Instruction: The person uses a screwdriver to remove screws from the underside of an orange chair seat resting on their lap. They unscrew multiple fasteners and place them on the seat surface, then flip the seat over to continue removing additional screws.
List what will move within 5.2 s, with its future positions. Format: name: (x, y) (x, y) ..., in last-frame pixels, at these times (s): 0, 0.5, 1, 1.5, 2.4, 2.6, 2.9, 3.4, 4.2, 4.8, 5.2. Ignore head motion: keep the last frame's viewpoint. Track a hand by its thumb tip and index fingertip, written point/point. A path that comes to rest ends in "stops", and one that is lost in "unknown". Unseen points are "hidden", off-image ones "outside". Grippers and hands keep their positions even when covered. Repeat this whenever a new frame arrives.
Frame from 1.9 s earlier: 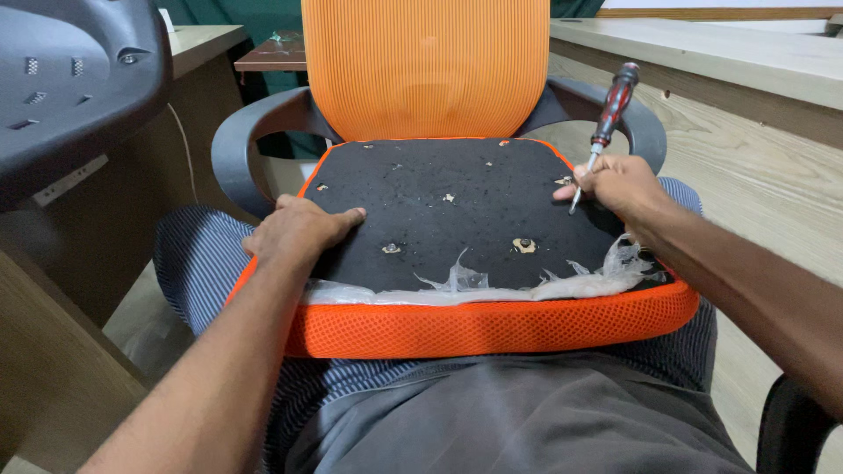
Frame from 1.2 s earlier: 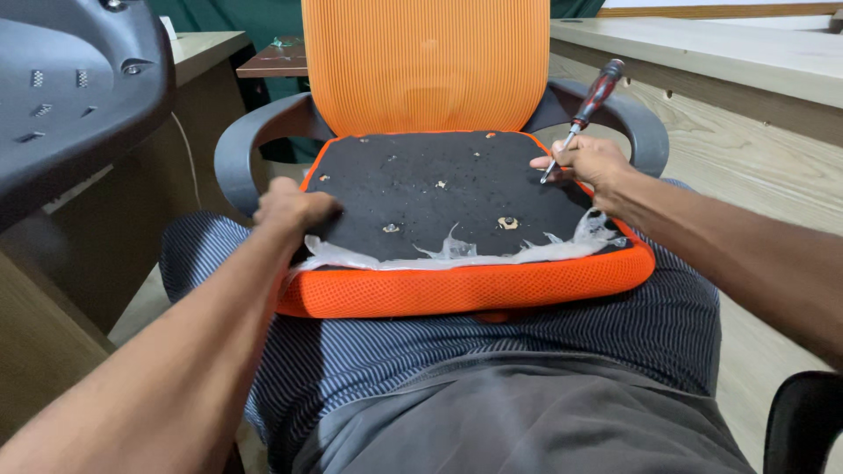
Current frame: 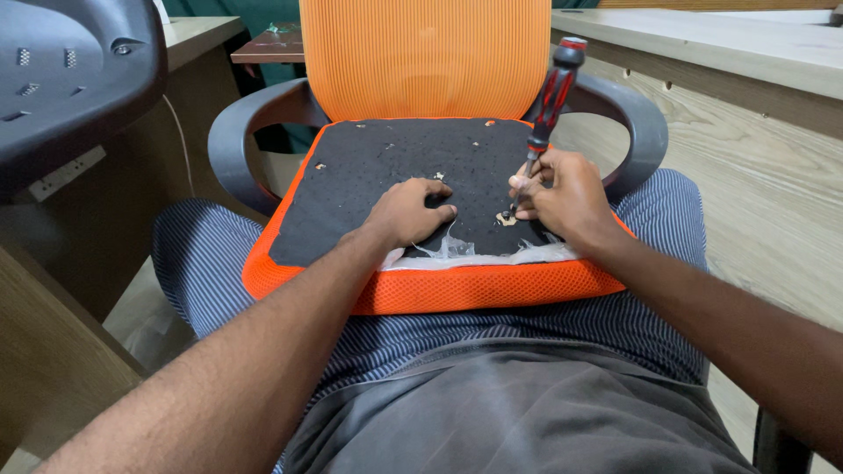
red and black screwdriver: (541, 129) (549, 129) (543, 128) (527, 124) (516, 132) (529, 128) (519, 129) (530, 129) (544, 125) stops
left hand: (451, 213)/(447, 193) (450, 213)/(446, 193) (451, 212)/(447, 192) (530, 160)/(524, 156) (523, 173)/(511, 171) (519, 170)/(516, 165) (520, 169)/(511, 169) (524, 183)/(521, 171) (522, 184)/(521, 174) stops
right hand: (512, 179)/(517, 185) (515, 175)/(519, 178) (511, 178)/(513, 180) (516, 179)/(510, 174) (513, 191)/(512, 187) (515, 189)/(508, 183) (535, 163)/(534, 152) (527, 148)/(523, 140) (530, 139)/(530, 141) (527, 143)/(523, 142) (525, 146)/(525, 139)

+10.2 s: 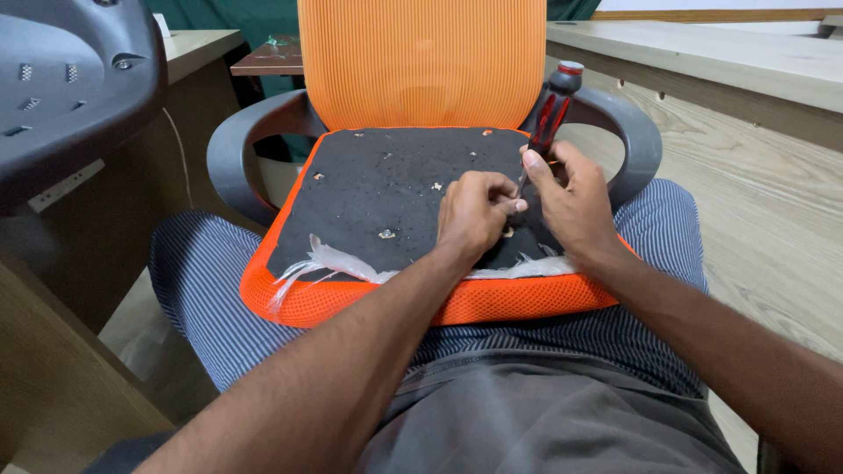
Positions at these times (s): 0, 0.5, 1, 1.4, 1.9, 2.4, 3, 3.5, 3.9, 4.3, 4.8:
right hand: (527, 156)/(522, 159) (531, 159)/(527, 163) (519, 166)/(524, 169) (525, 156)/(513, 151) (534, 156)/(516, 156) (527, 156)/(516, 156) (532, 160)/(520, 153) (529, 157)/(527, 155) (529, 155)/(519, 171) (526, 157)/(516, 152) (523, 157)/(525, 176)

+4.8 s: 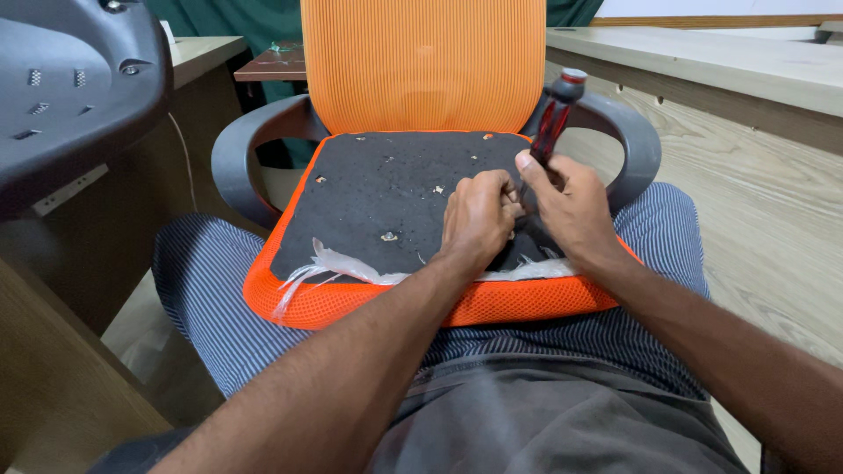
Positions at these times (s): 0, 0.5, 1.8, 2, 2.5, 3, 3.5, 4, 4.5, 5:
red and black screwdriver: (541, 149) (542, 147) (535, 145) (531, 146) stops
right hand: (523, 160)/(525, 180) (526, 157)/(512, 163) (528, 163)/(526, 165) (522, 165)/(524, 162) (520, 169)/(522, 162) (516, 174)/(525, 166) (519, 173)/(521, 161) (519, 171)/(519, 164) (523, 169)/(525, 160) (521, 168)/(518, 162)

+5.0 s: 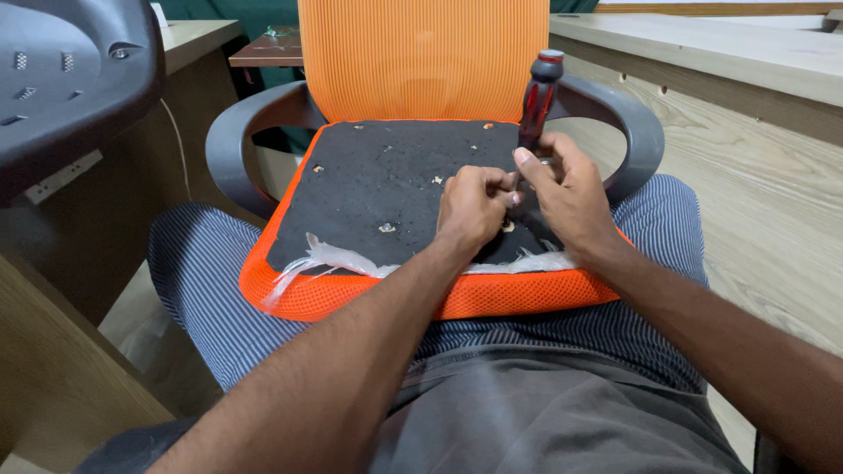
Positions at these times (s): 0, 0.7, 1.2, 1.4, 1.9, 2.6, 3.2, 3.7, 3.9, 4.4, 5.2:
right hand: (522, 157)/(519, 151) (524, 156)/(525, 150) (523, 156)/(528, 154) (530, 154)/(520, 146) (534, 147)/(516, 152) (524, 158)/(522, 157) (526, 152)/(513, 148) (532, 151)/(518, 147) (538, 144)/(521, 147) (534, 148)/(516, 148) (531, 149)/(515, 148)

